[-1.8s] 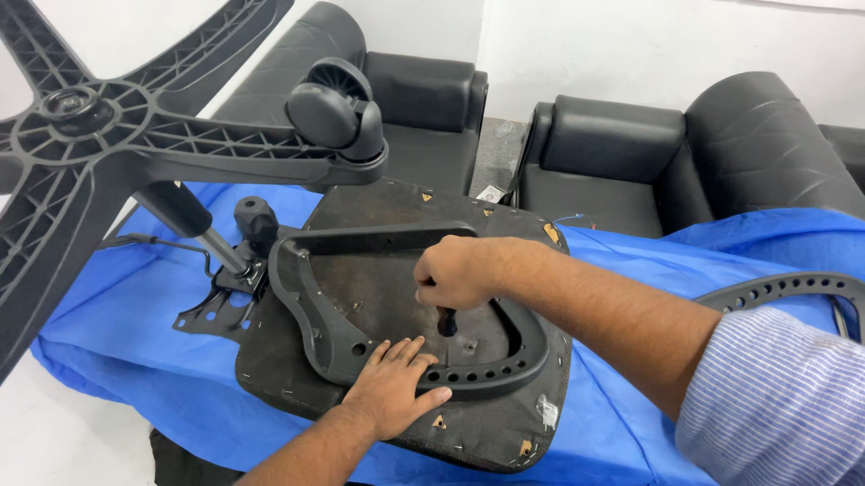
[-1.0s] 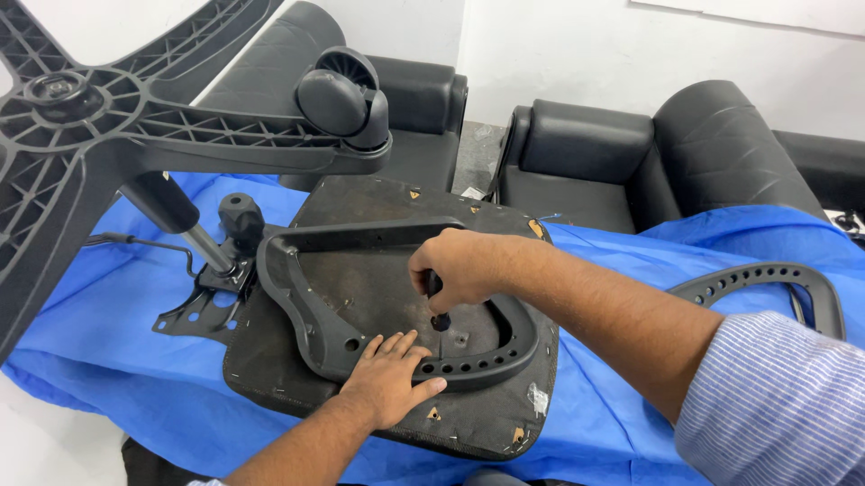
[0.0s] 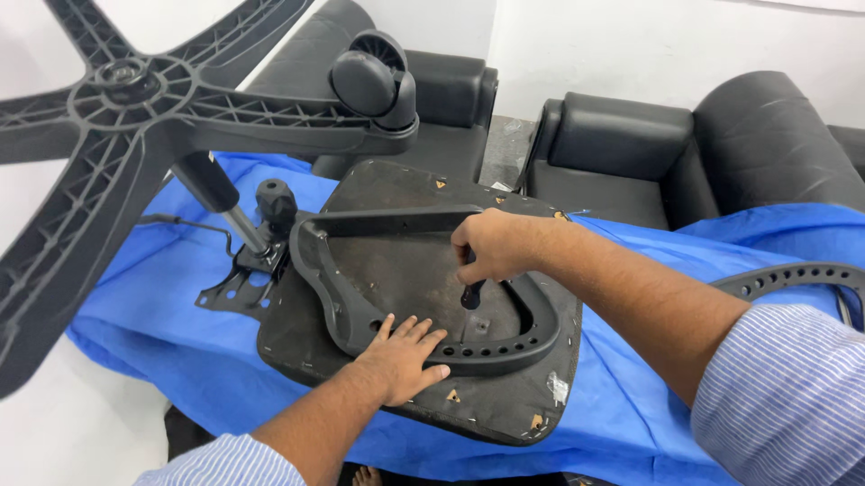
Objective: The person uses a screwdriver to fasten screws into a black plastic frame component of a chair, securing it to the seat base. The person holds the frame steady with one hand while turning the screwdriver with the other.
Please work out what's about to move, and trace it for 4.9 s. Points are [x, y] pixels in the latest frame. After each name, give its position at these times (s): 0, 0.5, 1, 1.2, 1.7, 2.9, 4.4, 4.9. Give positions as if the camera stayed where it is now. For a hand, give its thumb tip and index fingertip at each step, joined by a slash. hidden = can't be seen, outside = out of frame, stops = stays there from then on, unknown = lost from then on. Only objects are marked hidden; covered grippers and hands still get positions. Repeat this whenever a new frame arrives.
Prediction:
right hand: [466, 281]/[474, 269] [460, 284]/[471, 274] [467, 287]/[462, 280] [457, 274]/[459, 269] [462, 275]/[469, 261] [464, 276]/[453, 261] [469, 278]/[462, 266] [466, 272]/[466, 257]

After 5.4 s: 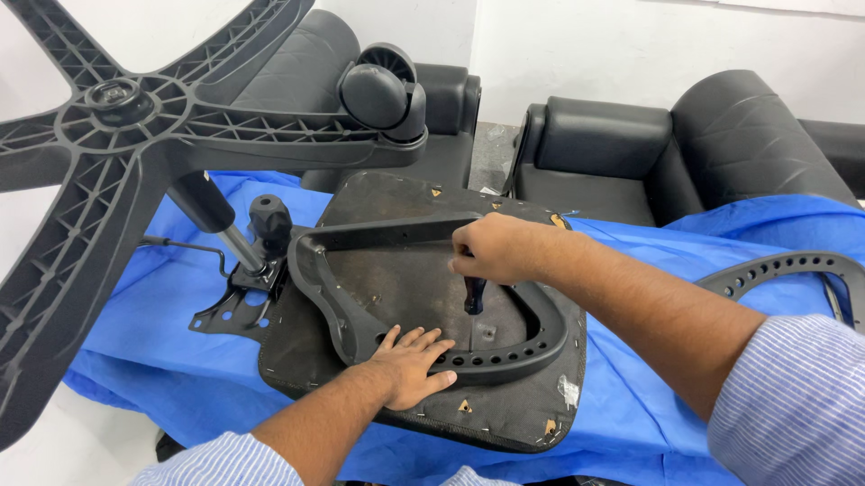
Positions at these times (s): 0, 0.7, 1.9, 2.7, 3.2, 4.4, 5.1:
right hand: [455, 269]/[468, 264] [448, 261]/[464, 256] [448, 274]/[461, 267] [470, 287]/[466, 276] [453, 280]/[467, 267] [450, 285]/[457, 272] [448, 277]/[452, 271]

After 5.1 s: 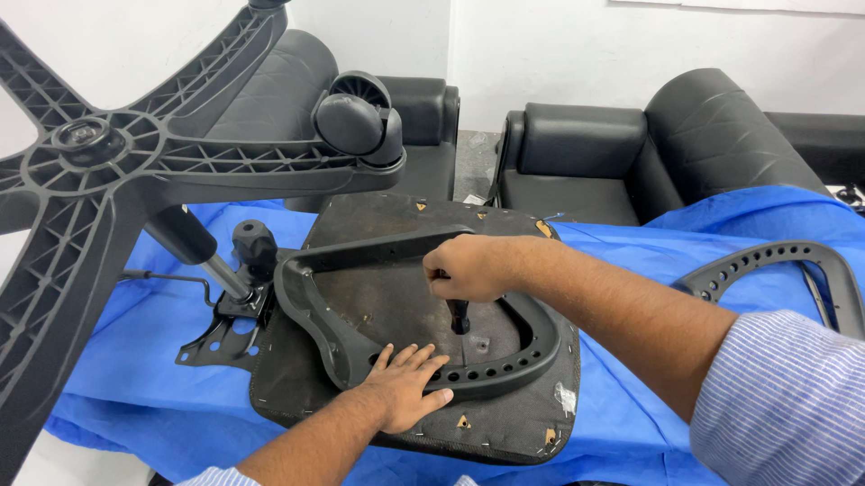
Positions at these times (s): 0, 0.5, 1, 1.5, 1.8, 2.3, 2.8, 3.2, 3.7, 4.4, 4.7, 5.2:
right hand: [436, 295]/[441, 288] [451, 300]/[442, 284] [436, 294]/[438, 288] [451, 294]/[444, 283] [451, 301]/[432, 280] [431, 301]/[426, 279] [422, 299]/[428, 267] [421, 306]/[429, 280] [415, 282]/[421, 282] [423, 264]/[423, 277] [429, 268]/[421, 288] [426, 267]/[422, 286]

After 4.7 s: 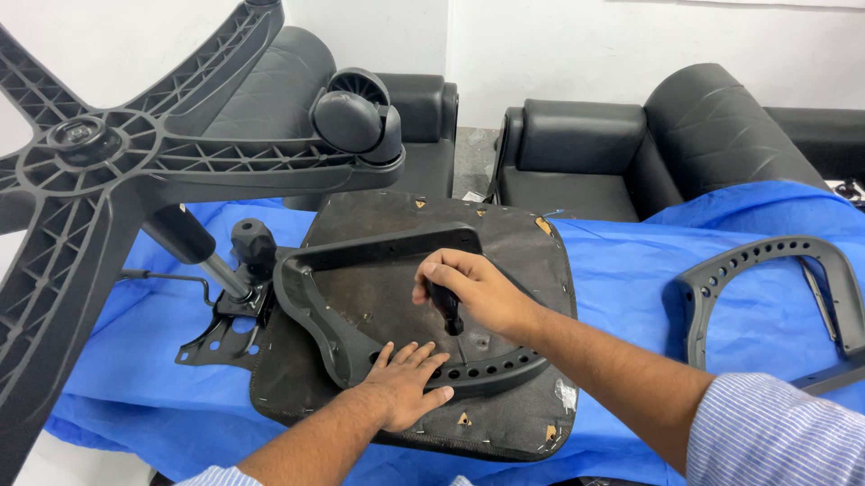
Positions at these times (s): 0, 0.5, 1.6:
right hand: [431, 267]/[423, 287] [427, 266]/[423, 285] [423, 274]/[442, 280]

